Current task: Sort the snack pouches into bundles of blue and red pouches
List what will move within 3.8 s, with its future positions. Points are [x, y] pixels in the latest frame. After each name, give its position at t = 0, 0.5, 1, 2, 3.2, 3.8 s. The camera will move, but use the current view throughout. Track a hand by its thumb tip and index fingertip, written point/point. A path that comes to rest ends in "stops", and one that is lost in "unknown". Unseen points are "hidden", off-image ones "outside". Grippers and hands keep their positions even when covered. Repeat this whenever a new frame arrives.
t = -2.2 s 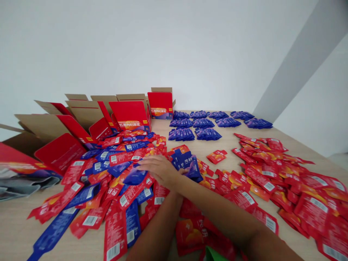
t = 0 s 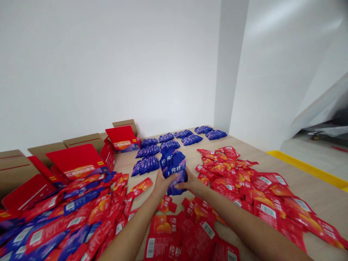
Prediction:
bundle of blue pouches: [174, 171] [178, 176] [177, 177] [174, 169] [177, 177] [178, 177]
left hand: [177, 173]/[170, 162] [178, 179]/[172, 167] [180, 179]/[174, 168] [174, 182]/[172, 168] [173, 174]/[175, 172] [174, 173]/[176, 172]
right hand: [176, 185]/[175, 164] [180, 184]/[181, 172] [177, 185]/[179, 166] [172, 177]/[178, 164] unknown

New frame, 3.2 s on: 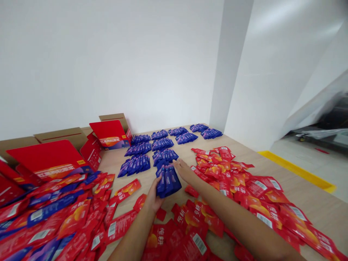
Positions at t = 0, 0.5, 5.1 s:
bundle of blue pouches: [168, 181] [169, 180] [197, 147]
left hand: [163, 177]/[166, 175] [164, 176]/[167, 174] [195, 156]/[189, 144]

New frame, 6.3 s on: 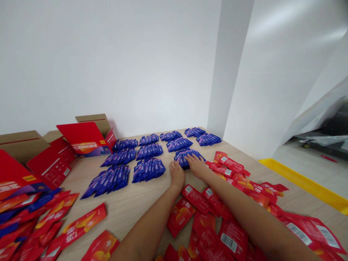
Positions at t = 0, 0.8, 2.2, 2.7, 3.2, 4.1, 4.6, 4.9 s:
left hand: [178, 168]/[180, 163] [182, 169]/[182, 164] [177, 171]/[179, 163] [178, 185]/[181, 171] outside/[84, 259] outside outside outside
right hand: [190, 164]/[185, 157] [198, 159]/[199, 155] [198, 169]/[195, 161] unknown

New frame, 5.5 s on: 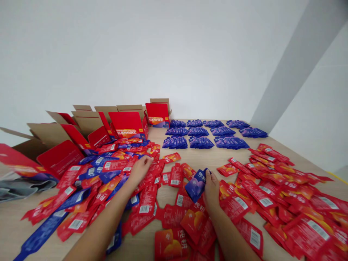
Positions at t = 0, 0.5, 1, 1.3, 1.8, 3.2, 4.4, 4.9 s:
blue snack pouch: hidden [154, 164] [161, 174] [161, 158] [185, 172] hidden hidden hidden
left hand: [153, 161]/[153, 166] [154, 167]/[153, 164] [162, 175]/[162, 172] [162, 153]/[158, 155] [181, 177]/[177, 179] [188, 192]/[183, 197] [148, 167]/[148, 170] [146, 167]/[146, 168]
right hand: [205, 170]/[203, 176] [200, 172]/[198, 174] [201, 172]/[198, 173] [200, 173]/[199, 173] [201, 170]/[198, 170] [207, 170]/[207, 171] stops

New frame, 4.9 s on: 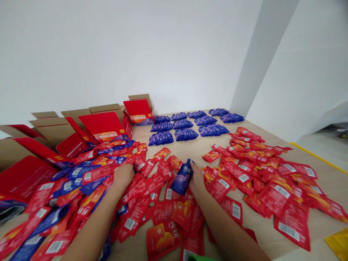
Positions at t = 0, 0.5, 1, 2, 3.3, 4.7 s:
blue snack pouch: [133, 170] [135, 160] [175, 182] hidden hidden hidden
blue snack pouch: hidden hidden [131, 174] [131, 174] [129, 167] [180, 176]
left hand: [130, 169]/[132, 170] [130, 151]/[132, 153] [171, 168]/[175, 170] unknown
right hand: [189, 161]/[190, 161] [185, 161]/[185, 162] [180, 164]/[179, 163] [191, 161]/[190, 162] [193, 160]/[193, 161] [189, 160]/[190, 160]

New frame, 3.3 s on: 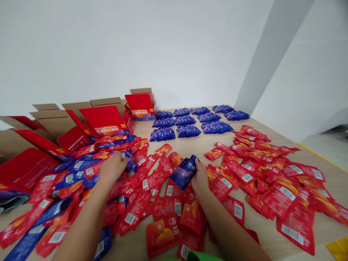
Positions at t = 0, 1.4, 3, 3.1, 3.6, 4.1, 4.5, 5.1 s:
bundle of blue pouches: [184, 173] [184, 173] [184, 174] [185, 174] [183, 175] [181, 182] [183, 195] [182, 177]
blue snack pouch: [129, 162] [181, 174] hidden hidden hidden hidden hidden hidden
blue snack pouch: hidden hidden hidden hidden [129, 159] [153, 173] [171, 187] [176, 177]
left hand: [125, 159]/[123, 161] [182, 184]/[178, 170] unknown
right hand: [195, 158]/[195, 159] [191, 158]/[192, 158] [192, 158]/[194, 159] [193, 158]/[194, 159] [191, 158]/[192, 160] [184, 162]/[181, 160] [176, 174]/[173, 174] [187, 159]/[186, 159]

